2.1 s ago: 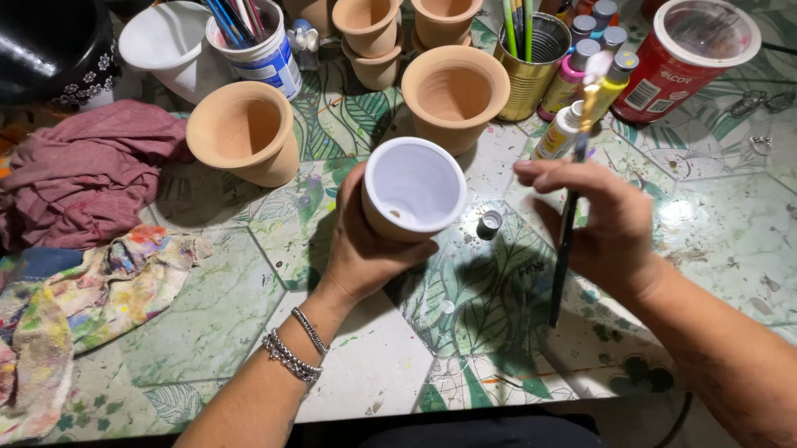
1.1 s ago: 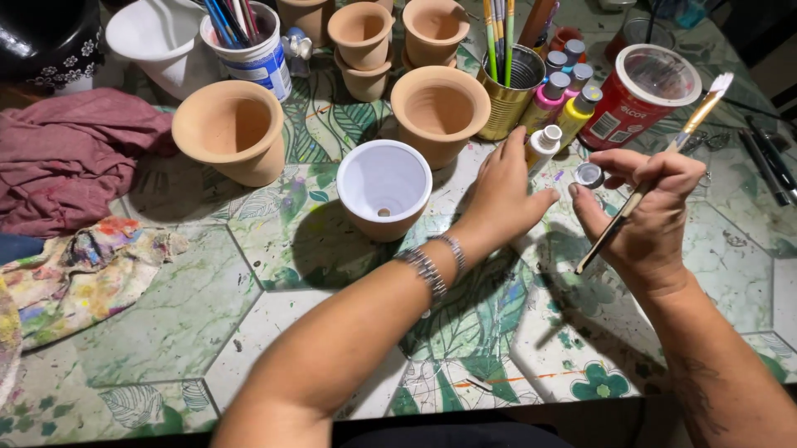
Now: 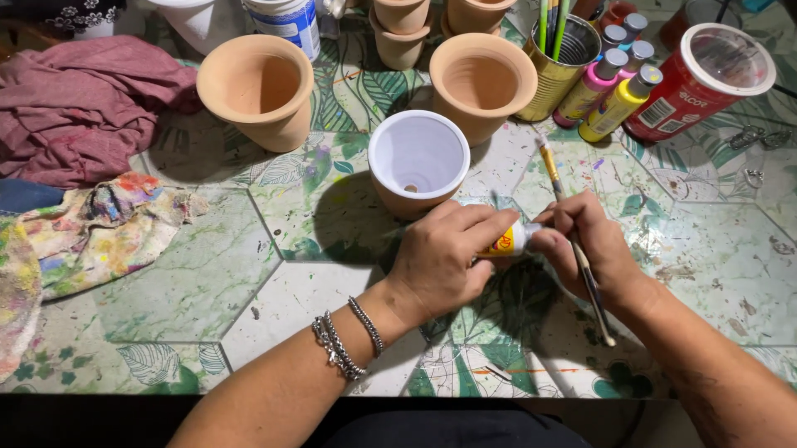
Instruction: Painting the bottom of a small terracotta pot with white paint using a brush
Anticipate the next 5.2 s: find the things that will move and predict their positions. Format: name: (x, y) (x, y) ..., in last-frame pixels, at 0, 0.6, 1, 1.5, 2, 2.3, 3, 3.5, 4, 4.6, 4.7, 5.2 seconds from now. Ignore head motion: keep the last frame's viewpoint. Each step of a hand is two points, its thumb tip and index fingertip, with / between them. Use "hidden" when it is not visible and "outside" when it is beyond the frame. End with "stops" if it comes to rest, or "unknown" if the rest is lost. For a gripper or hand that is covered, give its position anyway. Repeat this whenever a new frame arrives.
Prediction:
long black-handled paintbrush: (575, 241) (600, 261) (635, 220) (587, 214) (573, 182) (434, 185) (435, 84) (461, 101) (530, 127) (499, 119) (481, 111) (415, 90)
white paint bottle with yellow label: (501, 240) (522, 254) (523, 244) (528, 286) (531, 308) (588, 231) (553, 220) (587, 207) (542, 244) (533, 244) (524, 240) (485, 208)
small silver bottle cap: (533, 236) (555, 230) (575, 224) hidden hidden hidden hidden hidden hidden (597, 244) (590, 239) (556, 214)
left hand: (495, 259)/(520, 214) (535, 251)/(549, 233) (534, 270)/(524, 218) (541, 312)/(579, 295) (543, 294)/(583, 272) (545, 327)/(540, 232) (421, 204)/(475, 170) (444, 215)/(492, 181) (531, 271)/(510, 207) (525, 267)/(496, 221) (516, 260)/(483, 216) (426, 184)/(421, 214)
right hand: (536, 232)/(561, 228) (568, 241)/(581, 242) (590, 230)/(629, 211) (579, 219)/(559, 190) (547, 312)/(583, 244) (555, 251)/(592, 205) (536, 254)/(551, 190) (555, 229)/(607, 171) (562, 268)/(572, 215) (629, 201)/(553, 243) (593, 190)/(558, 277) (590, 226)/(538, 208)

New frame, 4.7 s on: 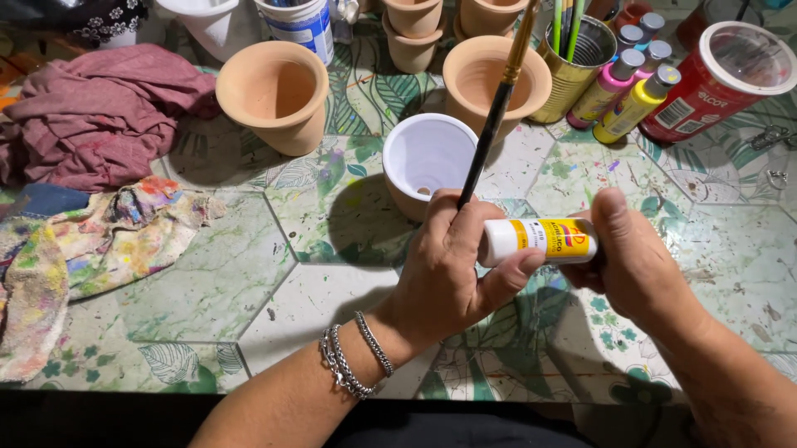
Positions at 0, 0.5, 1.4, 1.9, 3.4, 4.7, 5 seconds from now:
long black-handled paintbrush: (496, 112) (429, 92) (415, 88) (384, 80) (580, 176) (552, 195) (623, 175)
white paint bottle with yellow label: (538, 241) (498, 209) (489, 199) (459, 173) (571, 136) stops
small silver bottle cap: (607, 240) (572, 215) (572, 205) (511, 206) hidden (511, 208) (511, 208)
left hand: (532, 262)/(498, 218) (441, 186)/(434, 215) (426, 173)/(421, 201) (373, 147)/(408, 193) (551, 273)/(535, 244) (440, 228)/(384, 117) (444, 211)/(413, 125)
right hand: (609, 191)/(572, 278) (608, 227)/(552, 209) (564, 220)/(566, 213) (508, 223)/(532, 179) (551, 167)/(567, 152) (517, 212)/(507, 230) (655, 156)/(594, 177)

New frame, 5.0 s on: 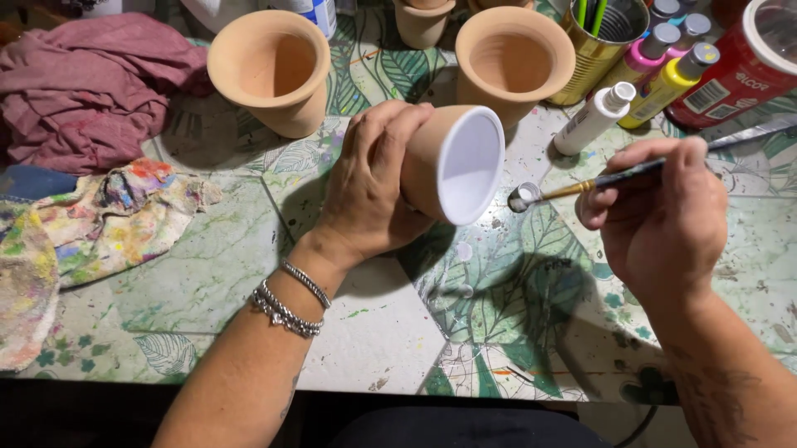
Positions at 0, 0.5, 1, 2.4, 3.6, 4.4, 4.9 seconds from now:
small terracotta pot with white interior: (451, 164) (458, 174) (464, 197) (469, 209) (457, 197) stops
long black-handled paintbrush: (654, 164) (664, 212) (581, 273) (560, 263) (579, 267) (581, 266) (570, 261)
left hand: (453, 200)/(422, 105) (444, 223)/(432, 117) (451, 229)/(456, 139) (453, 243)/(470, 146) (426, 233)/(458, 139) (421, 216)/(459, 137) (452, 223)/(460, 136)
right hand: (694, 144)/(620, 166) (664, 214)/(640, 192) (528, 240)/(522, 225) (513, 234)/(507, 215) (531, 220)/(523, 205) (531, 220)/(525, 216) (523, 226)/(522, 207)

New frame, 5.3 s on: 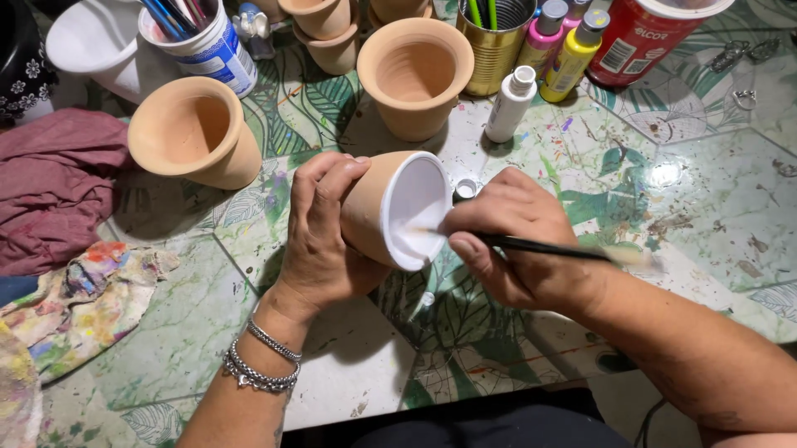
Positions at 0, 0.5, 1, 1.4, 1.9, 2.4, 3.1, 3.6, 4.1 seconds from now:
small terracotta pot with white interior: (396, 210) (405, 219) (401, 216) (397, 212) (396, 212) (299, 158) (295, 139) (387, 188) (385, 188)
long black-handled paintbrush: (529, 246) (501, 245) (501, 246) (503, 273) (511, 264) (578, 183) (495, 193) (580, 140) (590, 216)
left hand: (401, 240)/(360, 163) (403, 241)/(377, 169) (396, 271)/(380, 163) (397, 275)/(377, 164) (391, 270)/(374, 162) (320, 207)/(285, 114) (272, 169)/(280, 131) (417, 247)/(316, 140) (397, 235)/(331, 148)
right hand: (457, 244)/(446, 231) (440, 244)/(433, 236) (441, 248)/(433, 225) (454, 235)/(451, 230) (457, 225)/(454, 220) (585, 165)/(556, 176) (459, 203)/(461, 237) (584, 135)/(552, 132) (534, 192)/(514, 171)

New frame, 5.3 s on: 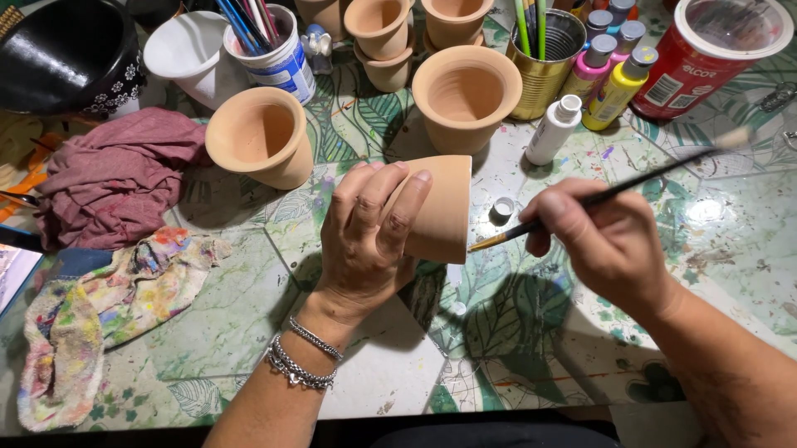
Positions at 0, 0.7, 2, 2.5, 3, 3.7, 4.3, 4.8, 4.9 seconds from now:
small terracotta pot with white interior: (430, 208) (441, 225) (455, 222) (448, 217) (447, 218) (430, 198) (437, 215) (410, 187) (399, 180)
long black-handled paintbrush: (604, 195) (573, 265) (633, 216) (644, 256) (629, 256) (624, 171) (623, 243) (772, 50) (755, 25)
left hand: (403, 206)/(421, 175) (426, 285)/(421, 175) (452, 262)/(429, 174) (440, 254)/(423, 170) (440, 255)/(425, 171) (453, 246)/(384, 158) (430, 261)/(412, 165) (382, 228)/(385, 157) (365, 212)/(374, 151)
right hand: (546, 204)/(521, 219) (512, 243)/(503, 225) (590, 220)/(550, 200) (596, 260)/(547, 259) (590, 264)/(537, 244) (570, 179)/(549, 204) (544, 225)/(545, 198) (756, 16)/(735, 42) outside/(705, 32)

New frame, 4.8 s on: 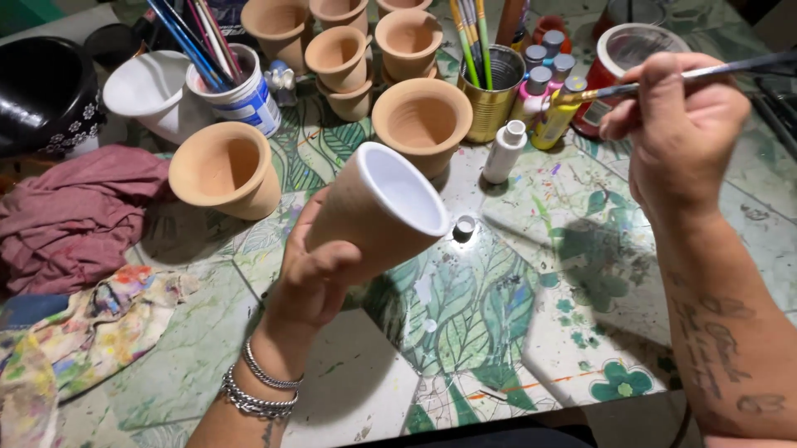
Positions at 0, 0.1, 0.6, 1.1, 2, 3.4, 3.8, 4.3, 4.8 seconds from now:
small terracotta pot with white interior: (376, 212) (365, 205) (355, 195) (357, 209) (400, 257) (393, 246) (410, 263) (404, 250) (403, 251)
long black-handled paintbrush: (673, 80) (657, 60) (588, 61) (643, 97) (578, 141) (582, 344) (580, 159) (571, 240) (586, 238)
left hand: (350, 252)/(351, 184) (333, 238)/(341, 178) (282, 199)/(332, 181) (270, 197)/(332, 185) (379, 258)/(375, 211) (380, 237)/(363, 201) (397, 269)/(388, 216) (392, 259)/(379, 209) (391, 259)/(378, 209)
right hand: (656, 53)/(644, 73) (631, 37)/(620, 66) (536, 70)/(551, 81) (651, 80)/(625, 95) (522, 153)/(515, 172) (471, 330)/(469, 311) (525, 171)/(516, 184) (524, 258)/(499, 252) (546, 246)/(523, 230)

